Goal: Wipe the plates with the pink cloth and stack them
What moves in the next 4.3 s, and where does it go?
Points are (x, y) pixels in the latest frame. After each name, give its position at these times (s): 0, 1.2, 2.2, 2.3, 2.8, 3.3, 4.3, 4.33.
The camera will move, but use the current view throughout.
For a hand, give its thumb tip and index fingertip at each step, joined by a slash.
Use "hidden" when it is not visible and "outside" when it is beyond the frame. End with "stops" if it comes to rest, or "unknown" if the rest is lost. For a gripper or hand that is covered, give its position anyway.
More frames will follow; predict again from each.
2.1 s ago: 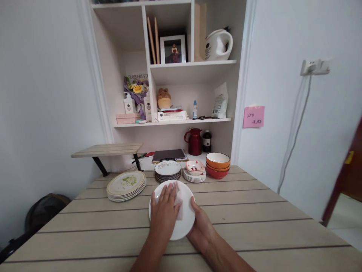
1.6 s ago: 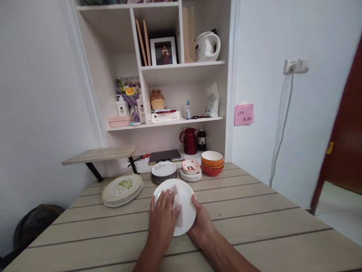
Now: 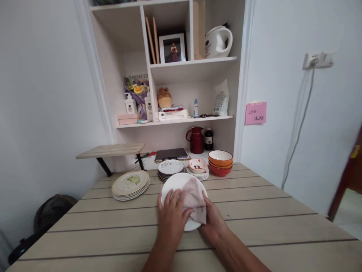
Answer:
pink cloth: (191, 201) (169, 193) (170, 193) (169, 192) (169, 192) (161, 189) (169, 206) (170, 206)
left hand: (188, 208)/(186, 194) (168, 203)/(173, 191) (171, 199)/(163, 191) (171, 197)/(166, 194) (167, 197)/(151, 186) (160, 192)/(158, 187) (172, 198)/(173, 196) (173, 198)/(173, 196)
right hand: (198, 192)/(186, 192) (197, 194)/(186, 197) (195, 195)/(185, 198) (195, 195)/(186, 197) (198, 196)/(190, 197) (198, 195)/(189, 198) (199, 195)/(197, 195) (200, 195)/(197, 195)

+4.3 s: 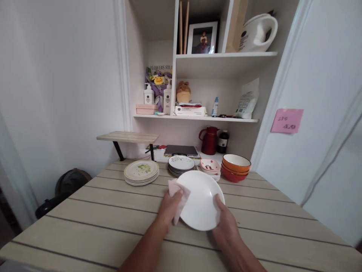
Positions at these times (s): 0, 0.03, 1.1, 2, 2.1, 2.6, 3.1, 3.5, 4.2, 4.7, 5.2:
plain white plate: (200, 200) (199, 200) (197, 208) (183, 191) (182, 189) (179, 187) (195, 203) (191, 204) (187, 188) (191, 184) (196, 183)
pink cloth: (179, 198) (179, 198) (176, 197) (165, 189) (164, 189) (161, 186) (175, 188) (173, 186) (169, 180) (173, 180) (183, 175)
left hand: (183, 191)/(182, 189) (183, 191)/(182, 189) (182, 192)/(183, 189) (171, 186)/(175, 185) (171, 186)/(174, 184) (170, 186)/(171, 183) (183, 195)/(184, 187) (179, 191)/(185, 186) (176, 187)/(182, 185) (186, 195)/(186, 194) (181, 198)/(180, 213)
right hand: (211, 194)/(207, 194) (212, 194)/(207, 193) (197, 188)/(194, 183) (193, 180)/(195, 177) (192, 180)/(194, 177) (189, 183)/(193, 181) (192, 185)/(190, 179) (193, 183)/(193, 181) (194, 174)/(197, 170) (200, 178)/(199, 177) (207, 180)/(207, 180)

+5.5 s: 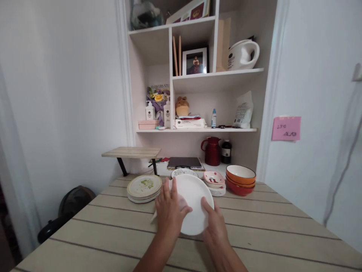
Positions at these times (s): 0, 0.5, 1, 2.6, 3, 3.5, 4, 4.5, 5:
plain white plate: (191, 204) (188, 208) (189, 201) (188, 200) (192, 205) (196, 210) (195, 209) (190, 200) (196, 209)
pink cloth: (176, 204) (171, 218) (179, 218) (174, 213) (173, 214) (174, 212) (174, 211) (174, 210) (177, 216)
left hand: (187, 206)/(173, 179) (173, 197)/(173, 197) (178, 200)/(180, 199) (178, 202)/(179, 198) (179, 203)/(178, 196) (179, 202)/(182, 197) (178, 202)/(183, 198) (179, 201)/(183, 196) (181, 204)/(185, 199)
right hand: (202, 196)/(206, 194) (199, 197)/(203, 194) (200, 199)/(203, 196) (196, 200)/(192, 197) (199, 194)/(198, 184) (198, 191)/(198, 190) (202, 195)/(203, 193) (202, 196)/(205, 195) (205, 201)/(207, 188)

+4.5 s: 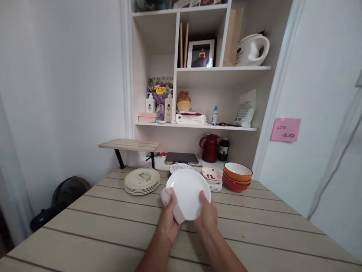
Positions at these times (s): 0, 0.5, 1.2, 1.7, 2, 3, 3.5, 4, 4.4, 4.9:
plain white plate: (188, 194) (194, 203) (192, 201) (181, 197) (186, 201) (189, 176) (188, 175) (183, 171) stops
left hand: (177, 194)/(181, 190) (180, 197)/(183, 193) (177, 195)/(182, 190) (172, 195)/(172, 193) (174, 196)/(177, 196) (172, 195)/(176, 196) (172, 196)/(178, 196) stops
right hand: (200, 190)/(203, 190) (204, 195)/(205, 183) (197, 183)/(197, 176) (192, 189)/(194, 188) (193, 196)/(190, 207) (191, 178)/(191, 178) (190, 177)/(188, 184) (190, 184)/(189, 188) (189, 182)/(189, 188) (180, 191)/(183, 198)

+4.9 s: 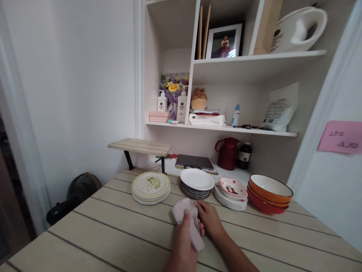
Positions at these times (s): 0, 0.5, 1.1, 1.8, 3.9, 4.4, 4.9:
pink cloth: (188, 219) (161, 207) (135, 194) (136, 194) hidden (130, 192) (140, 191)
yellow-rimmed floral plate: (151, 184) (151, 184) (151, 184) (151, 187) (211, 224) stops
right hand: (194, 204)/(197, 214) (189, 205)/(193, 213) (171, 184)/(171, 186) (166, 185)/(167, 186) (227, 223)/(213, 216) (228, 220)/(210, 213) (229, 221)/(210, 214)

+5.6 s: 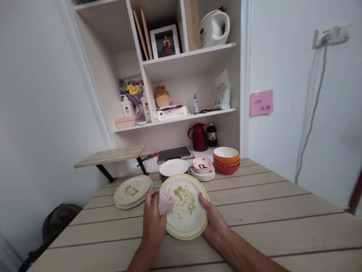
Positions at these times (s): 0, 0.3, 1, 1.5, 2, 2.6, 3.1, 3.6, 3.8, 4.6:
pink cloth: (166, 202) (177, 213) (182, 210) (179, 209) (185, 214) (178, 207) (185, 216) (167, 202) (175, 208) (173, 205)
yellow-rimmed floral plate: (184, 206) (184, 207) (183, 207) (182, 211) (180, 216) (182, 210) (180, 217) (184, 213) stops
left hand: (164, 205)/(163, 194) (172, 223)/(175, 202) (182, 226)/(188, 214) (178, 221)/(186, 211) (184, 225)/(194, 214) (176, 213)/(177, 201) (179, 218)/(191, 211) (167, 211)/(173, 197) (175, 218)/(184, 205) (172, 214)/(173, 199)

